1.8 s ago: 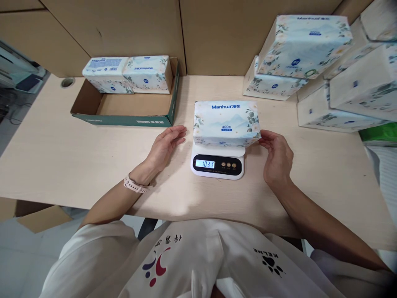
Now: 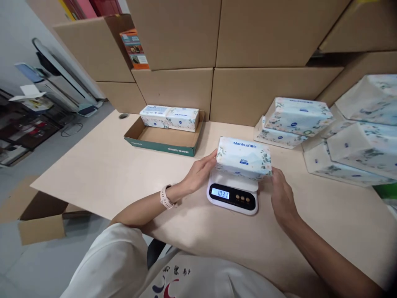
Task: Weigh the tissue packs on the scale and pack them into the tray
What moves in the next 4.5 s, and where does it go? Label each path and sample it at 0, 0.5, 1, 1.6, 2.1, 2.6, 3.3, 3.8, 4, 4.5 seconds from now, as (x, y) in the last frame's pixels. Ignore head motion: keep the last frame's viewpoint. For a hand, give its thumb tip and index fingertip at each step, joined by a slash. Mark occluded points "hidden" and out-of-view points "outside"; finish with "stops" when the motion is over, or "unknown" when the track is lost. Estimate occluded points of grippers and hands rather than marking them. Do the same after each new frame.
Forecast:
floral Manhua tissue pack: (244, 158) (165, 113) (153, 129) (145, 127) stops
floral Manhua tissue pack: (298, 116) (298, 116) (298, 116) (298, 116) (301, 114) (248, 158) (240, 161) stops
left hand: (218, 156)/(225, 151) (148, 112)/(151, 109) (145, 127)/(139, 116) (235, 102)/(239, 103) unknown
right hand: (274, 169)/(259, 167) (177, 121)/(177, 126) (154, 129)/(155, 129) (319, 133)/(328, 124) (320, 120)/(321, 113) (261, 184)/(260, 162) (288, 178)/(274, 171) (285, 179)/(271, 173) stops

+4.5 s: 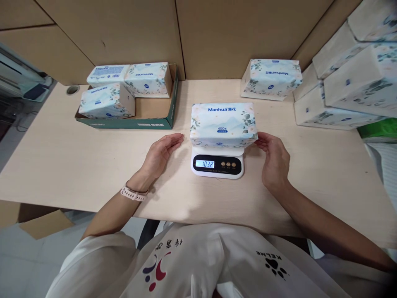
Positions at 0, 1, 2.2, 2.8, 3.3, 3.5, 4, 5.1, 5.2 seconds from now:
floral Manhua tissue pack: (223, 125) (223, 125) (139, 100) (142, 99) stops
floral Manhua tissue pack: (271, 79) (271, 79) (271, 79) (271, 79) (269, 80) (268, 79) (233, 107) (224, 119) (224, 119)
left hand: (173, 137)/(180, 136) (171, 136)/(181, 137) (133, 100)/(114, 79) (155, 99)/(153, 89) (261, 54)/(254, 64) (266, 54)/(259, 63) (202, 145)/(201, 105) (176, 138)/(179, 131) (175, 138)/(179, 131)
right hand: (272, 138)/(255, 135) (271, 139)/(254, 137) (152, 106)/(161, 108) (261, 96)/(263, 84) (295, 79)/(292, 77) (292, 77)/(283, 78) (254, 134)/(248, 107) (275, 132)/(258, 130) (275, 133)/(258, 131)

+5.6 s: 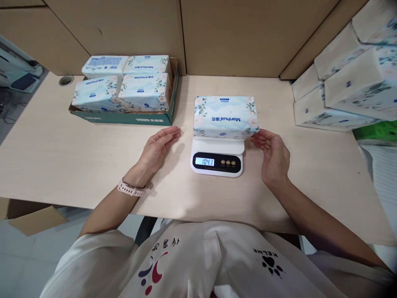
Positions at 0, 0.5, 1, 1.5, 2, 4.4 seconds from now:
floral Manhua tissue pack: (363, 83) (363, 83) (363, 83) (363, 83) (363, 83) (336, 69)
left hand: (174, 134)/(178, 129) (174, 134)/(177, 129) (175, 133)/(178, 130) (175, 134)/(178, 130) (175, 128)/(183, 120) (341, 70)/(337, 45)
right hand: (274, 133)/(257, 132) (274, 135)/(256, 132) (270, 135)/(254, 135) (274, 134)/(253, 136) (276, 132)/(256, 129) outside/(381, 67)

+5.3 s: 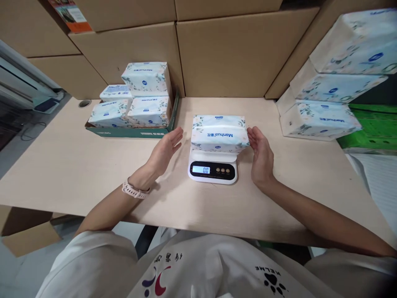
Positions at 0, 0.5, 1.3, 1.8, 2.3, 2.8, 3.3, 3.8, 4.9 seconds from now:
floral Manhua tissue pack: (220, 134) (220, 134) (220, 134) (220, 134) (220, 134) (220, 134) (220, 134) (216, 131) (140, 94)
left hand: (176, 130)/(183, 126) (173, 137)/(186, 136) (174, 137)/(188, 137) (175, 138)/(189, 136) (175, 138)/(189, 137) (175, 139)/(187, 139) (176, 139)/(186, 142) (190, 145)/(196, 124) (172, 83)/(176, 77)
right hand: (262, 139)/(250, 127) (259, 138)/(247, 131) (259, 139)/(247, 132) (259, 139)/(246, 133) (259, 139)/(247, 133) (260, 141)/(249, 139) (261, 142)/(250, 148) (243, 144)/(239, 132) (295, 118)/(306, 96)

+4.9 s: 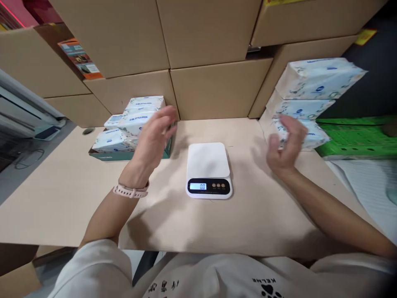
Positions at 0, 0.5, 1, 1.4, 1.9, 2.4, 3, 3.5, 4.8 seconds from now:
floral Manhua tissue pack: (305, 134) (296, 135) (226, 138) (210, 153) (213, 153) (213, 153) (213, 153) (213, 153) (207, 146)
right hand: (272, 136)/(277, 119) (344, 128)/(316, 136) (256, 153)/(248, 132) (233, 165)/(226, 148) (259, 154)/(248, 151) (259, 155)/(244, 156) (261, 155)/(243, 160) (261, 155)/(242, 161) (223, 165)/(215, 150)

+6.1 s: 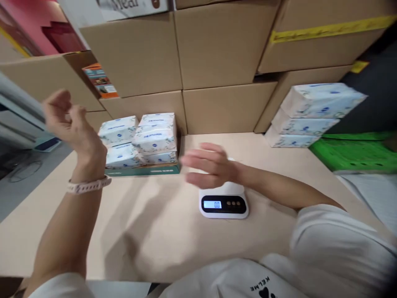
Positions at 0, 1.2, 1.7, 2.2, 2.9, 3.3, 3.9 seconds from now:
floral Manhua tissue pack: (322, 101) (256, 133) (228, 168) stops
left hand: (93, 114)/(81, 97) (239, 138)/(236, 119) (212, 186)/(211, 168) (181, 172)/(191, 170) stops
right hand: (185, 182)/(174, 168) (277, 154)/(266, 130) (252, 187)/(243, 162) (270, 179)/(254, 170) stops

